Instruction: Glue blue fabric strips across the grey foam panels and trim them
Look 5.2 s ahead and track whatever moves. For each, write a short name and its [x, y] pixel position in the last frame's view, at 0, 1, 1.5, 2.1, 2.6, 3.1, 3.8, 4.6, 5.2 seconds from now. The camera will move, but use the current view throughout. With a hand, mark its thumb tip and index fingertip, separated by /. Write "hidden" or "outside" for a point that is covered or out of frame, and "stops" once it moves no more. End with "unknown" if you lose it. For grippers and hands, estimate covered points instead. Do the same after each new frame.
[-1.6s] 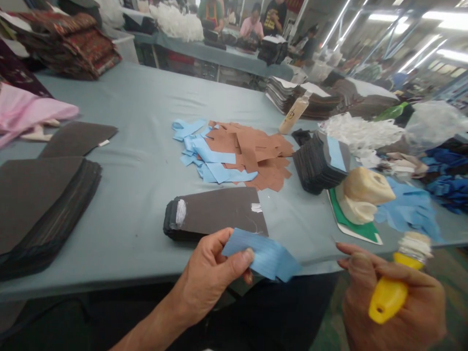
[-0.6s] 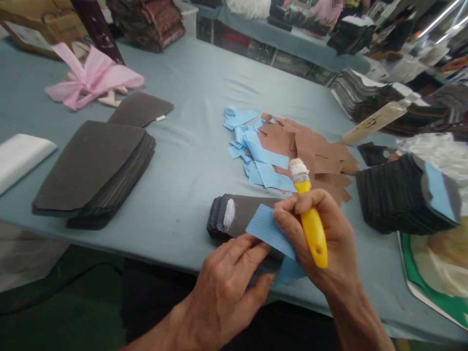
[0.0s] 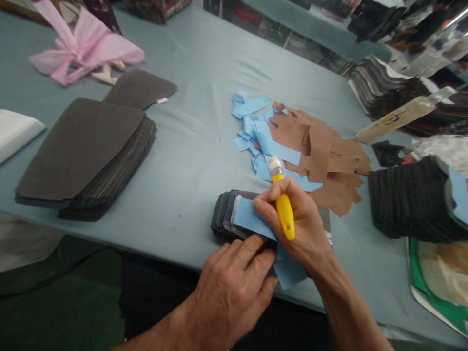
yellow-handled glue brush: [283, 199] [274, 197] [279, 199] [274, 198] stops
blue fabric strip: [269, 228] [264, 225] [264, 226] [262, 227] [263, 227] [262, 227] [262, 228] [257, 224] [256, 222]
right hand: [253, 202]/[271, 201] [248, 202]/[261, 202] [249, 200]/[269, 200] [247, 202]/[262, 201] [248, 202]/[263, 200] [249, 202]/[263, 201] [250, 203]/[262, 201] stops

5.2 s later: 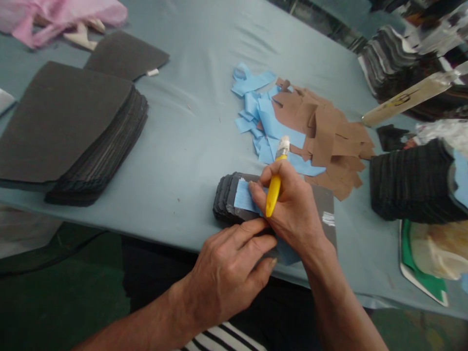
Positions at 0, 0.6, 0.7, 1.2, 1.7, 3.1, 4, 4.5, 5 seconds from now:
left hand: [269, 252]/[279, 243] [231, 219]/[240, 208] [230, 220]/[239, 207] [235, 219]/[241, 201] [241, 220]/[240, 197] [237, 214]/[241, 192] [239, 211]/[243, 187] [239, 210]/[243, 184] [238, 215]/[230, 178]

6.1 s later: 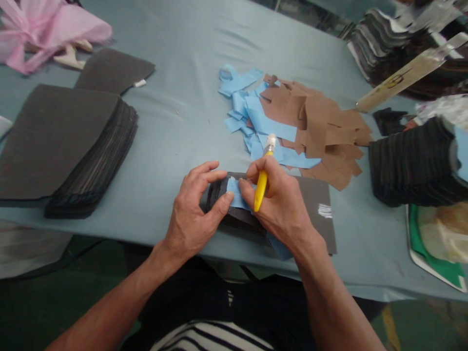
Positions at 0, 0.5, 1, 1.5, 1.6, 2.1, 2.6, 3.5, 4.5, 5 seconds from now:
left hand: [228, 193]/[225, 175] [227, 197]/[232, 186] [231, 196]/[234, 184] [233, 201]/[233, 185] [233, 201]/[233, 184] [232, 198]/[234, 182] stops

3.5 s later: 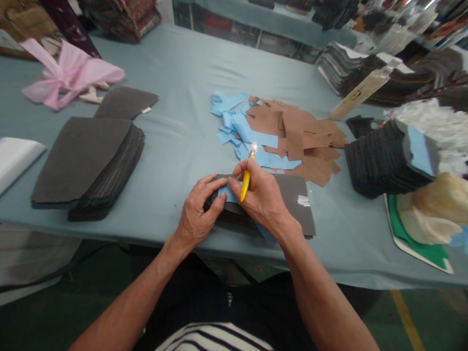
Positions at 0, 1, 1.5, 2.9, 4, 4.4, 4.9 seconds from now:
yellow-handled glue brush: [247, 173] [248, 173] [248, 172] [323, 177] [323, 181] [339, 191] [314, 160]
blue fabric strip: [236, 199] [235, 199] [235, 199] [261, 191] [259, 192] stops
right hand: [231, 180]/[235, 177] [231, 181]/[236, 177] [231, 181]/[236, 176] [298, 181]/[307, 182] [302, 185]/[305, 188] [315, 191]/[320, 194] [286, 164]/[296, 166]

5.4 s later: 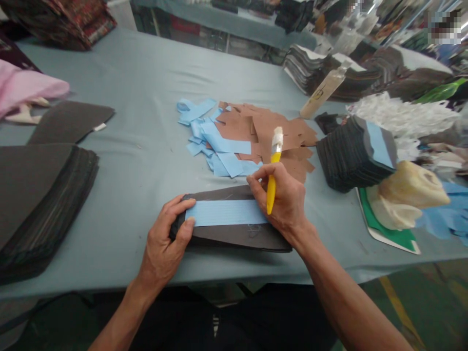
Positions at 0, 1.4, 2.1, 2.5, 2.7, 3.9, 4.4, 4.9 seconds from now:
yellow-handled glue brush: [273, 171] [265, 196] [258, 198] [260, 198] [261, 199] [264, 201] stops
right hand: [251, 177]/[257, 181] [238, 209]/[243, 206] [236, 214]/[239, 210] stops

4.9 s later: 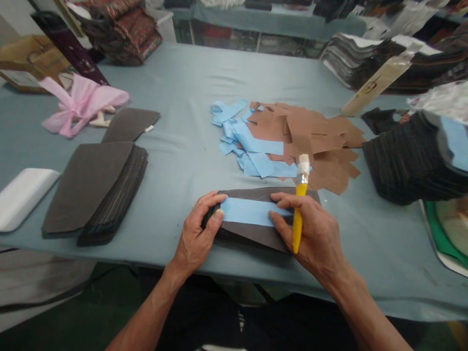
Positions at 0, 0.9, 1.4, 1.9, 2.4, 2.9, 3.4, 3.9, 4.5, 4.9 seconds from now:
yellow-handled glue brush: [300, 204] [301, 207] [300, 208] [299, 208] [297, 205] [396, 212] [396, 228] [366, 238] [344, 237] [338, 240]
grey foam panel: [88, 184] [88, 184] [88, 184] [88, 184] [79, 180] [203, 166] [265, 209] [263, 208] [280, 214] [278, 215]
left hand: [220, 211]/[224, 198] [182, 220]/[190, 216] [128, 222]/[135, 213] [110, 199]/[95, 192] [48, 190]/[51, 186] [176, 192]/[177, 190] [241, 235]/[247, 196] [239, 235]/[251, 184] [244, 235]/[270, 186] [243, 237]/[269, 189]

